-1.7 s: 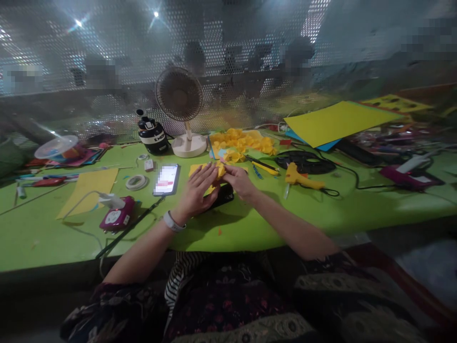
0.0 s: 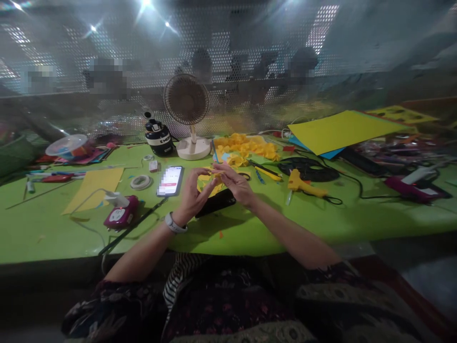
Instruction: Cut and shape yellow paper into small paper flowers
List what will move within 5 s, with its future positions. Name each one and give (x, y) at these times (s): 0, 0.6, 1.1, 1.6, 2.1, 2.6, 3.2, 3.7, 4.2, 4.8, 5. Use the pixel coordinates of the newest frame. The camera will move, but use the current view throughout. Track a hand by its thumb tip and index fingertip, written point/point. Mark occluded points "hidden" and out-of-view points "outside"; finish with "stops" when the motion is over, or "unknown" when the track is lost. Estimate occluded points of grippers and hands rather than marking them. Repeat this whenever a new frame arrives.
right hand: (221, 174)/(209, 173) (217, 179)/(208, 173) (217, 176)/(220, 183) (217, 175)/(222, 183) (214, 180)/(222, 182) (216, 177)/(224, 181) (225, 166)/(224, 178) (216, 177)/(220, 178) (217, 177)/(220, 178) (218, 175)/(221, 181) (218, 175)/(222, 182)

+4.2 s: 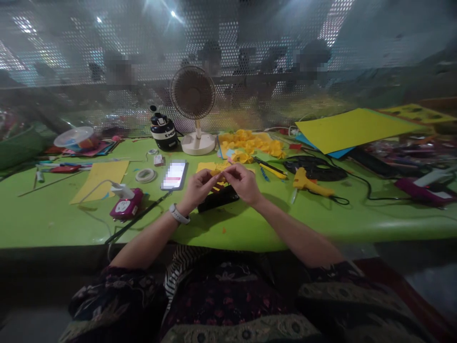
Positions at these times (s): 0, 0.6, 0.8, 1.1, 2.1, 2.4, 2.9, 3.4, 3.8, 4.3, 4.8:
left hand: (221, 175)/(218, 178) (221, 177)/(217, 176) (219, 176)/(217, 171) (215, 169)/(214, 175) (210, 165)/(211, 171) (214, 169)/(212, 170) (214, 178)/(216, 172) (216, 172)/(214, 175) (215, 173)/(209, 179) (219, 179)/(213, 183) (220, 180)/(214, 185)
right hand: (222, 173)/(224, 174) (223, 171)/(225, 177) (223, 170)/(226, 178) (220, 174)/(225, 181) (223, 174)/(227, 181) (221, 177)/(225, 181) (217, 181)/(221, 179) (224, 175)/(222, 173) (224, 176)/(223, 176) (222, 178)/(220, 175) (221, 179)/(222, 175)

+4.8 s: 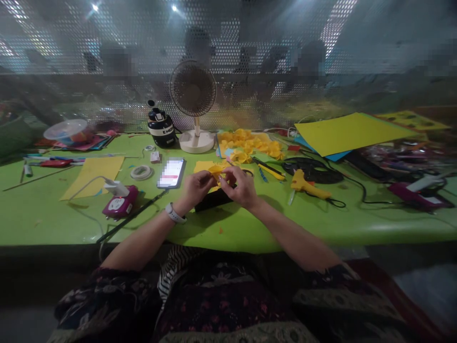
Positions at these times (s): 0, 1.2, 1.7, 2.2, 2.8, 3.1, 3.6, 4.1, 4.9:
left hand: (218, 180)/(212, 185) (217, 176)/(212, 178) (218, 178)/(214, 172) (215, 177)/(212, 172) (215, 174)/(209, 173) (217, 180)/(212, 177) (219, 178)/(216, 171) (216, 176)/(214, 169) (212, 180)/(215, 175)
right hand: (220, 178)/(221, 174) (223, 173)/(219, 172) (224, 173)/(219, 173) (215, 185)/(217, 153) (212, 188)/(220, 152) (209, 192)/(215, 157) (225, 172)/(224, 159) (228, 173)/(224, 163) (228, 174)/(223, 163)

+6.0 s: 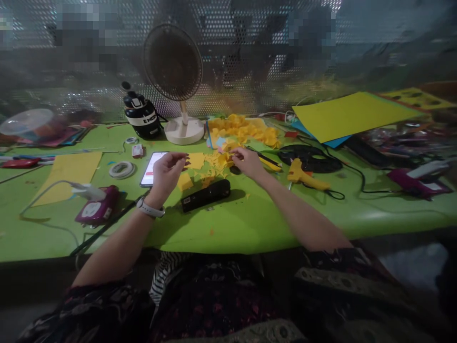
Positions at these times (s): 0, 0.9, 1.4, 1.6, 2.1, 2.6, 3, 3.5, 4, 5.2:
yellow paper flower: (224, 157) (233, 147) stops
black-handled scissors: (233, 168) (233, 168) (233, 162) (234, 163) (236, 163) (237, 161) (237, 163) (227, 164) (213, 175) (210, 175)
small yellow paper square: (185, 181) (184, 179) (189, 168) (192, 166) (192, 164) (187, 163) stops
left hand: (186, 158)/(186, 155) (188, 184)/(181, 178) (194, 174)/(189, 162) (198, 169)/(192, 167) (198, 168)/(193, 161) (198, 166)/(193, 162) (198, 166)/(196, 162) (196, 162)/(195, 160) (196, 162)/(196, 161) (199, 166)/(198, 163)
right hand: (233, 157)/(228, 154) (248, 160)/(248, 159) (236, 171)/(238, 166) (239, 171)/(243, 169) (240, 170)/(245, 169) (244, 169)/(247, 164) (246, 170)/(250, 171) (231, 173)/(234, 167) (213, 188)/(224, 179) (212, 189)/(226, 181)

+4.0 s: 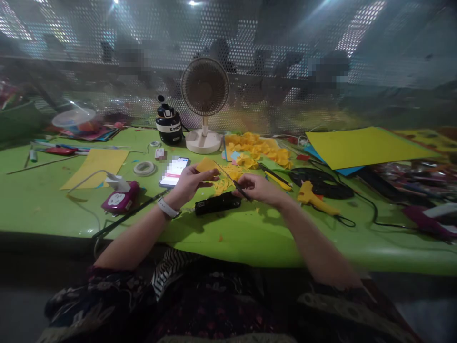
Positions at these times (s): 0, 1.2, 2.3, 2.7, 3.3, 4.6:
black-handled scissors: (235, 183) (234, 183) (233, 183) (233, 184) (233, 185) (252, 174)
small yellow paper square: (207, 168) (208, 169) (209, 171) (210, 171) (210, 172) (204, 181)
left hand: (216, 170)/(215, 169) (219, 174)/(216, 172) (220, 176)/(217, 175) (221, 179)/(219, 176) (219, 175)/(220, 170) (208, 172)/(209, 166)
right hand: (229, 196)/(239, 190) (229, 197)/(241, 191) (229, 196)/(240, 193) (228, 197)/(240, 193) (228, 195)/(238, 195) (242, 178)/(253, 181)

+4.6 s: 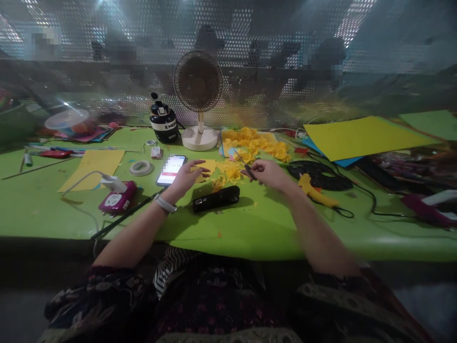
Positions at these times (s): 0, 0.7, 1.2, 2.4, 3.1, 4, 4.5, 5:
thin yellow paper strip: hidden (215, 184) (214, 180) (231, 169) (227, 175) (232, 170) (234, 160) (241, 163)
left hand: (205, 169)/(206, 163) (219, 187)/(215, 187) (215, 182)/(214, 183) (230, 169)/(226, 171) (224, 172)/(227, 172) (228, 171)/(233, 171) (235, 161)/(232, 164) (245, 171)/(241, 171)
right hand: (238, 173)/(251, 176) (246, 178)/(253, 181) (246, 179)/(255, 182) (233, 172)/(236, 177) (231, 176)/(231, 177) (230, 179)/(231, 179) (240, 162)/(236, 163) (244, 159)/(238, 161)

